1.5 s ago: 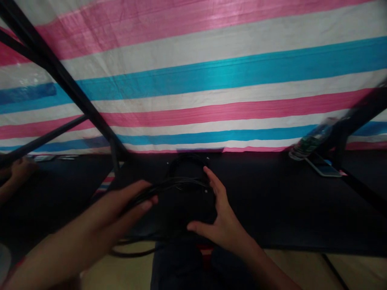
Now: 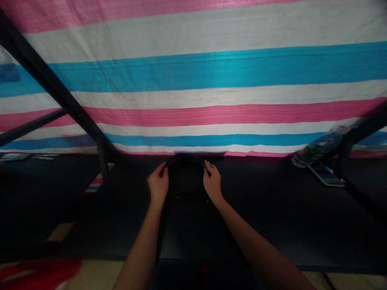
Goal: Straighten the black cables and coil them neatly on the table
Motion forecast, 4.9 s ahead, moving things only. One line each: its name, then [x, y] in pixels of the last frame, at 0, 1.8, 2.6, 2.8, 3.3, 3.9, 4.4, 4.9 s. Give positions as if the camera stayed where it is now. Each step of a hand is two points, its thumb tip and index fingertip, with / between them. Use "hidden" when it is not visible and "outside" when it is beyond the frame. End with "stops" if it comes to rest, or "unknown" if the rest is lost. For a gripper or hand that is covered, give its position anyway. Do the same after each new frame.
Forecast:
left hand: [167, 168]/[167, 163] [161, 169]/[165, 177] [159, 167]/[160, 161] [157, 167]/[159, 161] [167, 170]/[168, 161] [167, 172]/[164, 159] [172, 175]/[169, 163] [177, 174]/[171, 163]

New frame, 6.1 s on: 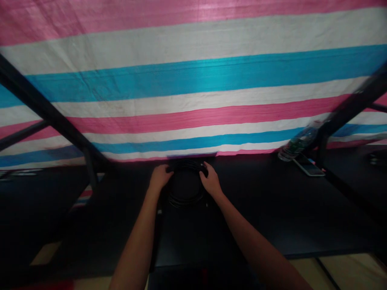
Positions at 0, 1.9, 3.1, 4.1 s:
coiled black cable: [186, 183] [207, 188] stops
stack of coiled black cables: [186, 185] [208, 190] stops
left hand: [173, 172]/[174, 169] [183, 166]/[187, 167] [183, 168]/[184, 173] [183, 179]/[182, 180]
right hand: [202, 171]/[203, 161] [220, 275]/outside [222, 165]/[219, 166] [223, 168]/[219, 169]

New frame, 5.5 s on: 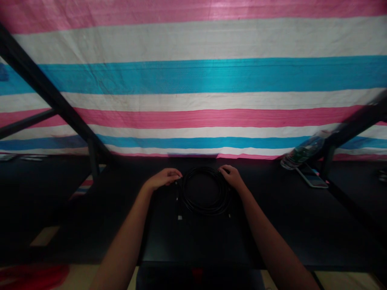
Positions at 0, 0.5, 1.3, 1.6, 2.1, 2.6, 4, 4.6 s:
right hand: [220, 169]/[218, 171] [220, 168]/[218, 171] [221, 168]/[219, 171] [223, 170]/[217, 170] [226, 170]/[222, 170] [225, 170]/[224, 170] [229, 178]/[229, 180] [227, 175]/[227, 177]

